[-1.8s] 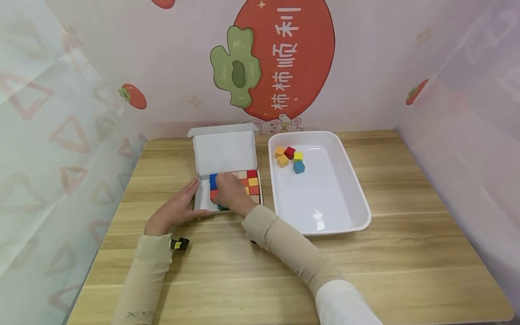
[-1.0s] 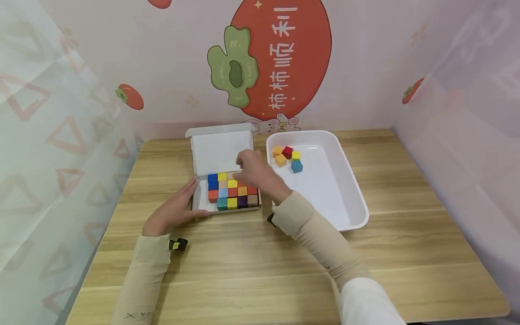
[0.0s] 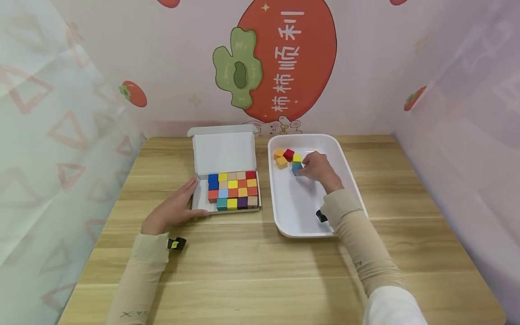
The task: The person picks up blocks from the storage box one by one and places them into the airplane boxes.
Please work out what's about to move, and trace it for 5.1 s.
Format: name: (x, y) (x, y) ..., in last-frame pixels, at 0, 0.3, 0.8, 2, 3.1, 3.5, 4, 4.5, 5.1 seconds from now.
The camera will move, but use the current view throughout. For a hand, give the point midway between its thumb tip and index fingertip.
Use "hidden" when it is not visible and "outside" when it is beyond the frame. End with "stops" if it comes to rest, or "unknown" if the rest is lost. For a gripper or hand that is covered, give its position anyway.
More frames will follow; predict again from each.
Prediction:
teal wooden cube: (297, 169) (297, 167) (297, 165) (226, 178) (211, 200) (211, 203) stops
right hand: (300, 168) (298, 168) (300, 166) (225, 182) (209, 206) (211, 206) (214, 205) (238, 178) (301, 159)

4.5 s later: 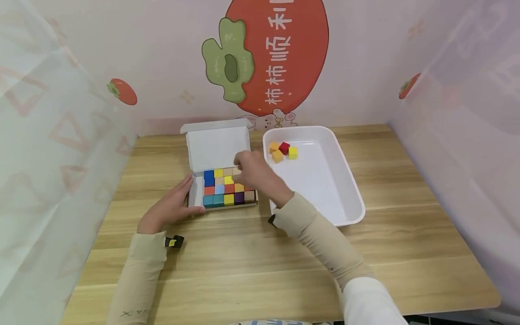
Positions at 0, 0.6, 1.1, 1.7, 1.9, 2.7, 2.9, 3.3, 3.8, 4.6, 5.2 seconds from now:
yellow wooden cube: (292, 153) (292, 153) (292, 153) (292, 148) (286, 145) (227, 155) (216, 158) (201, 167) (194, 172) (196, 177) (198, 177)
right hand: (232, 174) (296, 152) (294, 152) (292, 149) (286, 147) (226, 157) (214, 161) (200, 169) (193, 174) (196, 176) (224, 150)

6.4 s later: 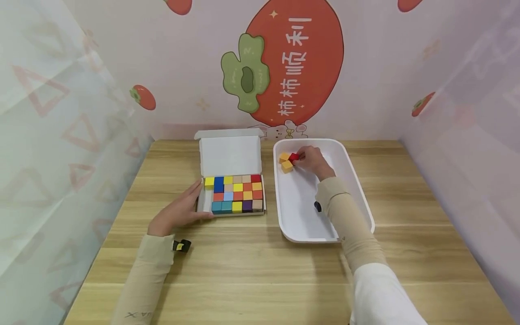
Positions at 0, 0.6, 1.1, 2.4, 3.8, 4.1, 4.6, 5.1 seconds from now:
red wooden cube: (294, 158) (292, 151) (268, 156) (206, 185) (208, 190) stops
right hand: (295, 161) (292, 153) (268, 158) (205, 188) (215, 181) (245, 164) (291, 163) (287, 167)

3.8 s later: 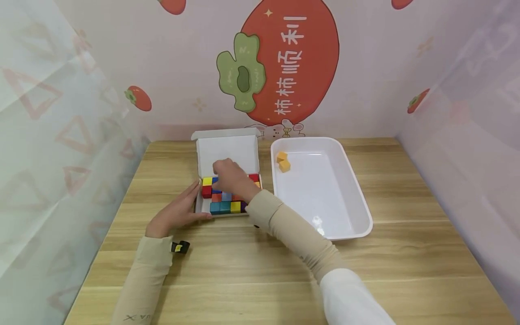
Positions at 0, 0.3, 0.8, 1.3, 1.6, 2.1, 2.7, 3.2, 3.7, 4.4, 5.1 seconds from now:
orange wooden cube: (284, 165) (284, 165) (284, 165) (284, 164) (285, 164) (286, 160) (268, 160) (231, 175) (205, 190) (205, 196) (204, 198)
right hand: (213, 181) (242, 164) (289, 162) (285, 166) (284, 166) (286, 161) (267, 162) (228, 176) (202, 192) (202, 201) (203, 201)

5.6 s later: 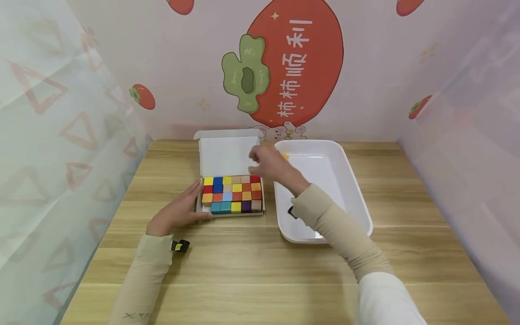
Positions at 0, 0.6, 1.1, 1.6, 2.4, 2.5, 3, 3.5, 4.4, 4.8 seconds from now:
orange wooden cube: (285, 157) (285, 157) (283, 159) (284, 153) (258, 156) (250, 159) (216, 178) (200, 198) (204, 205) (204, 206)
right hand: (248, 166) (282, 154) (282, 159) (282, 152) (255, 157) (247, 160) (212, 180) (198, 203) (200, 210) (202, 210)

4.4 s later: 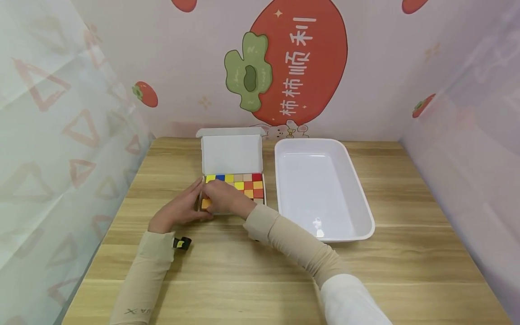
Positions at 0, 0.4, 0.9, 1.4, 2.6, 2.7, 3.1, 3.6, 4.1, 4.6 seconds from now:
orange wooden cube: (206, 204) (207, 205) (209, 205) (221, 197) stops
white cardboard mailer box: (232, 173) (232, 173) (232, 173) (232, 173) (232, 173) (233, 173) (236, 167) (236, 158) (236, 151) (237, 146)
right hand: (202, 208) (204, 208) (210, 206) (245, 191) (358, 213) (355, 216) stops

